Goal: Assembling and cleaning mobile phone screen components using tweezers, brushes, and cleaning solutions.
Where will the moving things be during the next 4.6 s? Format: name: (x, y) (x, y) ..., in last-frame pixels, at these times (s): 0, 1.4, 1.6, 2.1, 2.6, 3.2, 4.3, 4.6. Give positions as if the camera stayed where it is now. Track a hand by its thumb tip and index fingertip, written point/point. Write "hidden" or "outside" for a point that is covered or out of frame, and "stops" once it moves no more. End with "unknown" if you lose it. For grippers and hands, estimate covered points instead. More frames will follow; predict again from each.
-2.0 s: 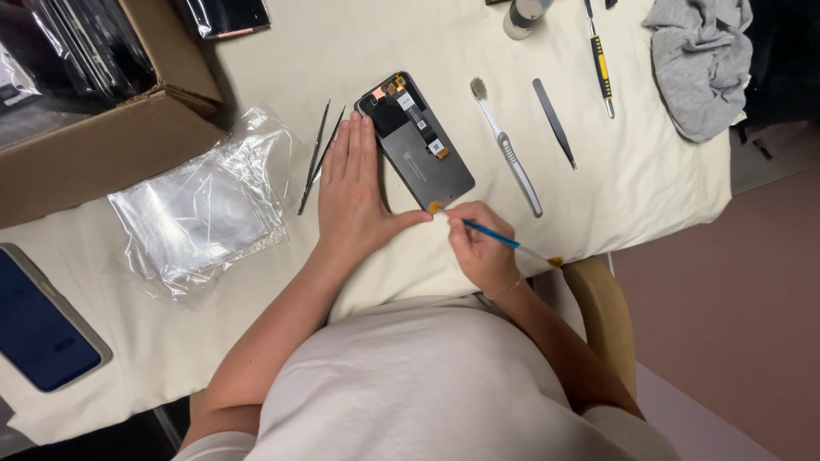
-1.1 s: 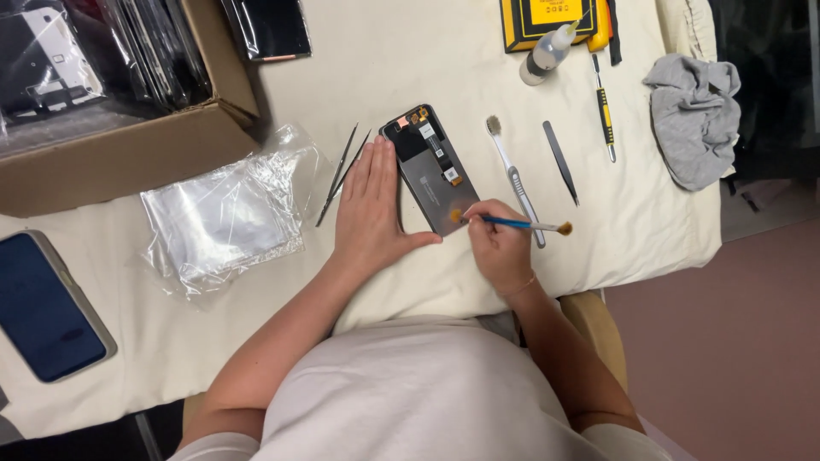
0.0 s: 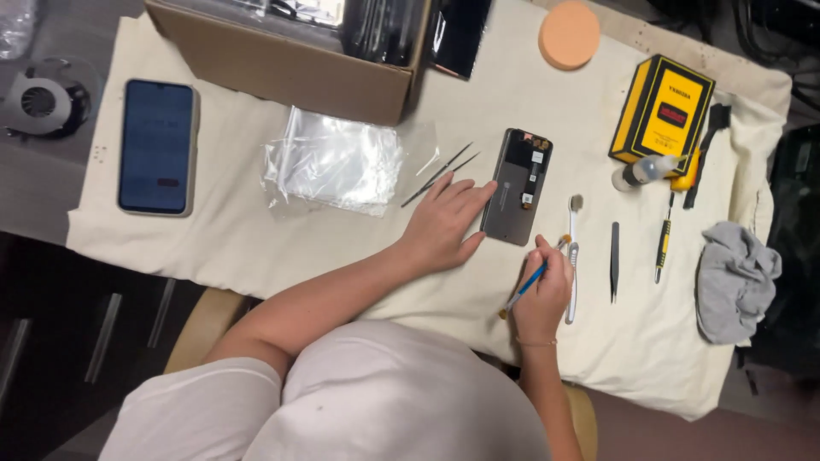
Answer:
black phone screen panel: (516, 187) (511, 206) stops
blue double-ended brush: (533, 278) (644, 249) (632, 246) (623, 236) stops
needle-tip squeeze bottle: (643, 172) (643, 172) (643, 172) (656, 168) (579, 184) (563, 182) (578, 191) (586, 189)
left hand: (482, 234)/(495, 182) (495, 269)/(488, 190) (491, 261)/(490, 191) (483, 266)/(488, 198) (478, 268)/(490, 200) (476, 268)/(490, 202) (476, 269)/(490, 202) (480, 274)/(492, 200)
right hand: (538, 252)/(531, 255) (598, 263)/(588, 283) (601, 265)/(611, 295) (625, 170)/(667, 166) (573, 189)/(584, 173) (567, 185)/(565, 173) (584, 196)/(578, 182) (582, 198)/(588, 179)

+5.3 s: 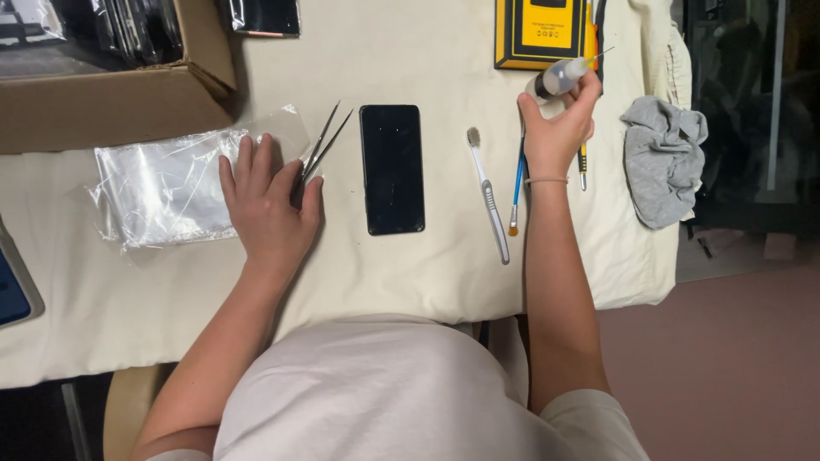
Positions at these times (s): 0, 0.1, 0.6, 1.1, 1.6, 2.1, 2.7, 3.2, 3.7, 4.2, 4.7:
white and grey toothbrush: (489, 196) (489, 196) (484, 180) (444, 148) (429, 156) (430, 226) (437, 208) (425, 126) (416, 173) (410, 220) (440, 127)
left hand: (313, 173)/(300, 167) (308, 170)/(301, 171) (381, 222)/(353, 174) (368, 222)/(351, 179) (369, 227)/(353, 182) (371, 227)/(353, 187) (371, 227)/(355, 189) (375, 229)/(356, 195) (375, 228)/(353, 195) (365, 225)/(356, 198) (364, 227)/(355, 199)
right hand: (523, 97)/(578, 68) (520, 107)/(594, 74) (482, 190)/(492, 187) (451, 156)/(444, 140) (437, 165)/(427, 152) (442, 234)/(424, 228) (443, 214)/(428, 209) (430, 136)/(422, 124) (417, 182)/(409, 175) (414, 227)/(403, 219) (447, 132)/(436, 122)

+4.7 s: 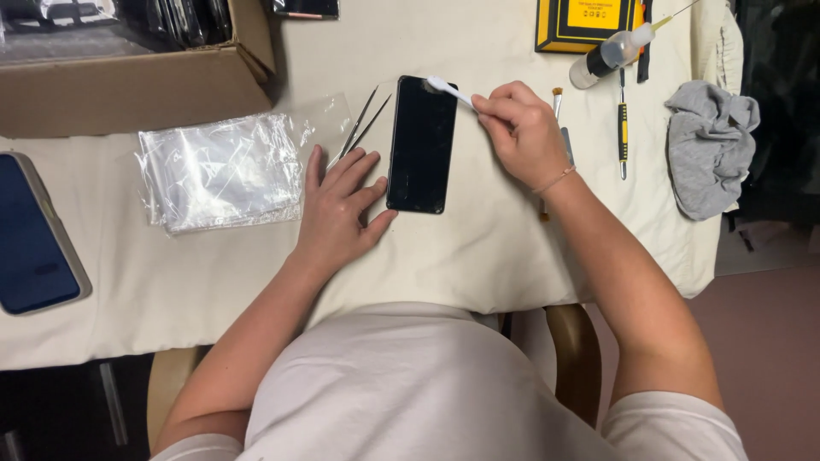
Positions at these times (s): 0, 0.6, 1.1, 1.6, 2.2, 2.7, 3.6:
white and grey toothbrush: (477, 108) (493, 171) (454, 185) (483, 106) (478, 174) (442, 194) (498, 114)
right hand: (483, 113)/(472, 103) (496, 178)/(486, 169) (461, 191)/(446, 184) (489, 114)/(479, 106) (481, 183)/(471, 176) (447, 199)/(438, 198) (504, 121)/(497, 107)

